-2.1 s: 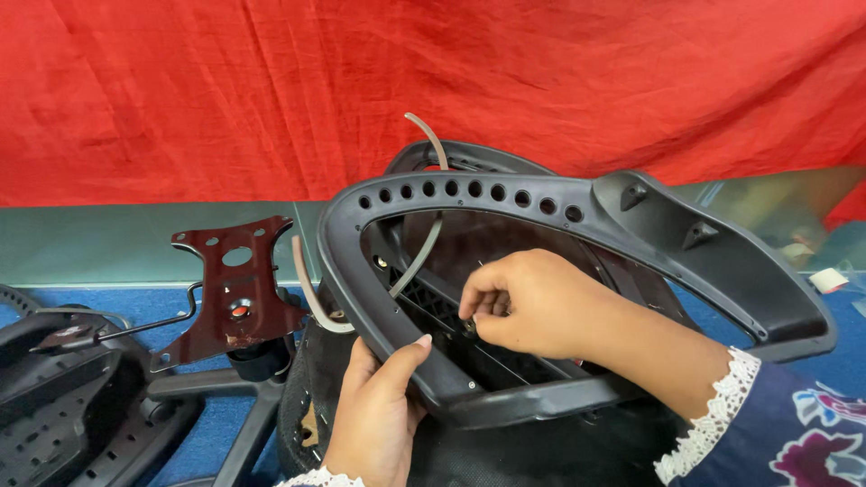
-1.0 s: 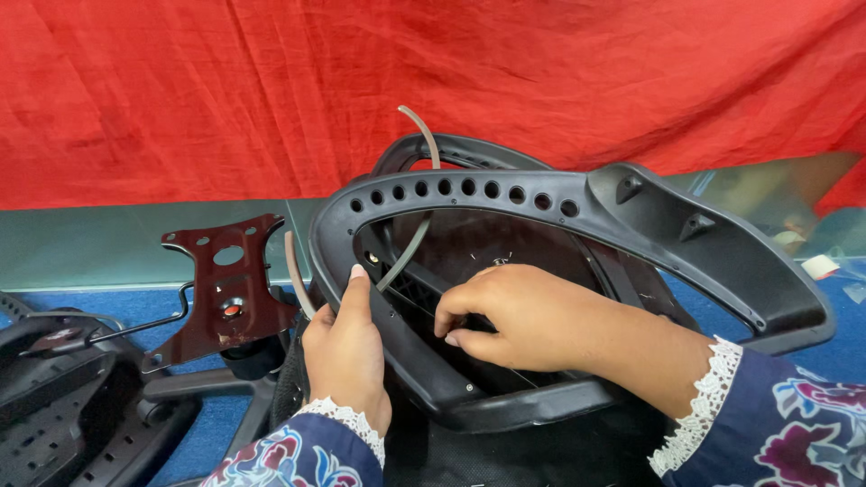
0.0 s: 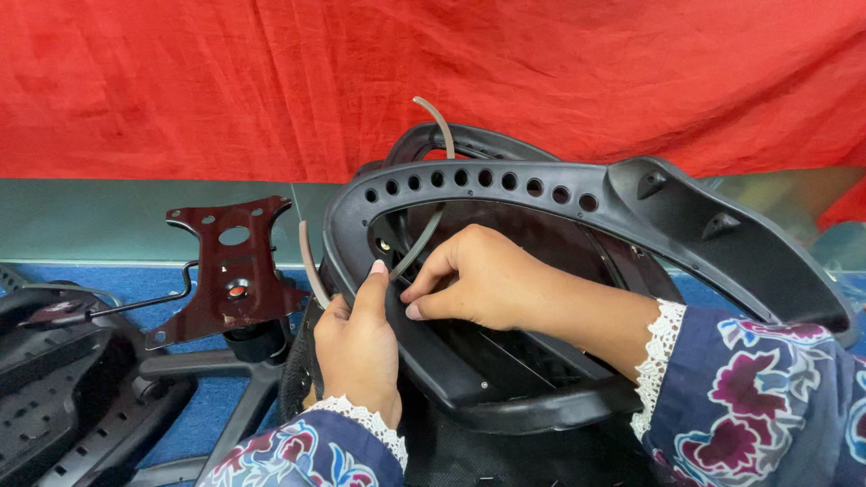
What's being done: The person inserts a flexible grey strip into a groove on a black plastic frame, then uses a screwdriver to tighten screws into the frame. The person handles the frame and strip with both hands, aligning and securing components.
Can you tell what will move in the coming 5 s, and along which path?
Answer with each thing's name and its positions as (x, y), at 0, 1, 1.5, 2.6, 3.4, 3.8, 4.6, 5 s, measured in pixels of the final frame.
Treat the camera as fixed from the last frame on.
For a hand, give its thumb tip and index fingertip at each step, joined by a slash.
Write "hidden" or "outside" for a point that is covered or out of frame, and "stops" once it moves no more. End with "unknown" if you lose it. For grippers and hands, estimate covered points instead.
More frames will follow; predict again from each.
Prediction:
left hand: (373, 269)/(386, 280) (373, 269)/(384, 283) (372, 270)/(385, 280) (371, 272)/(385, 282) (367, 275)/(381, 298) (369, 277)/(382, 291) stops
right hand: (421, 317)/(417, 304) (410, 309)/(417, 310) (409, 309)/(414, 309) (413, 302)/(415, 305) (401, 311)/(407, 309) (407, 303)/(409, 311) (555, 341)/(552, 323) (550, 263)/(545, 264)

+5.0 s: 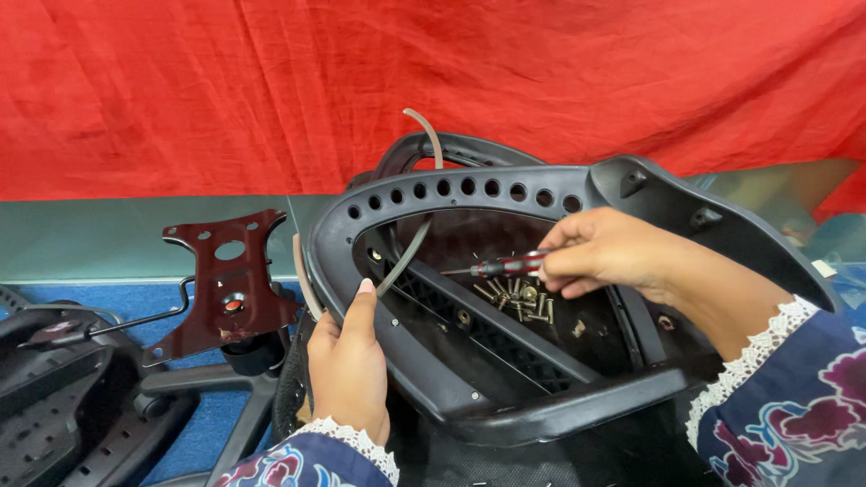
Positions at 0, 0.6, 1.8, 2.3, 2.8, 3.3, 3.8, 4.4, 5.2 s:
red and black screwdriver: (514, 265) (546, 195) (499, 216) (471, 220) (474, 212) (453, 198) (443, 186) (454, 194) (453, 191)
left hand: (362, 287)/(375, 294) (359, 283)/(353, 293) (366, 285)/(372, 291) (370, 280)/(375, 299) (372, 278)/(379, 295) (371, 281)/(377, 297) (371, 281)/(378, 295) (372, 279)/(377, 290) (368, 279)/(373, 296)
right hand: (544, 267)/(540, 268) (565, 150)/(543, 180) (479, 223)/(502, 183) (447, 253)/(466, 186) (449, 236)/(463, 173) (429, 225)/(450, 158) (421, 205)/(422, 148) (414, 209)/(438, 161) (422, 211)/(442, 163)

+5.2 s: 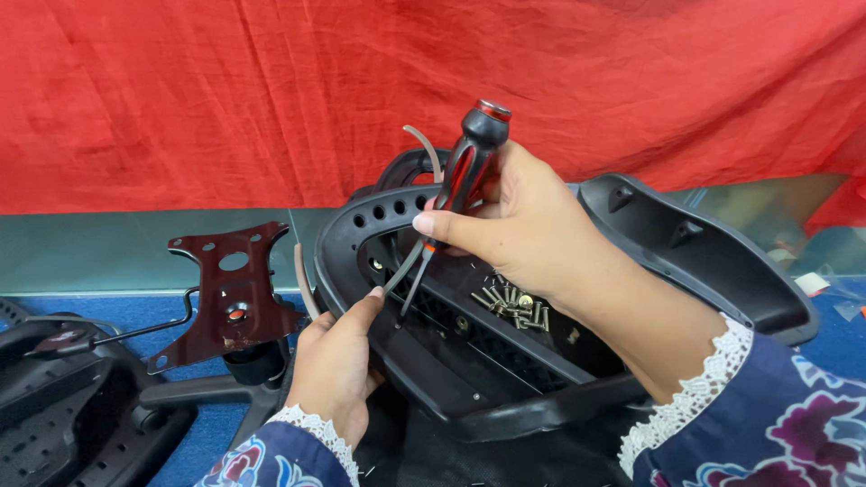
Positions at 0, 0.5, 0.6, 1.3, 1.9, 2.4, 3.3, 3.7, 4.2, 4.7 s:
black plastic armrest frame: (426, 372) (425, 376) (425, 381) (427, 389) (427, 373) (424, 363) stops
red and black screwdriver: (452, 203) (458, 215) (458, 217) (445, 221) (449, 204) (447, 203) (438, 191) stops
left hand: (371, 288)/(376, 306) (372, 296)/(381, 308) (371, 299)/(378, 309) (373, 306)/(384, 315) (376, 294)/(387, 303) stops
right hand: (423, 223)/(442, 177) (429, 236)/(444, 192) (433, 230)/(440, 187) (420, 243)/(427, 184) (431, 213)/(425, 169) (425, 217)/(428, 173) (429, 199)/(425, 151) (418, 198)/(420, 158) (417, 201)/(424, 160) (431, 202)/(425, 161)

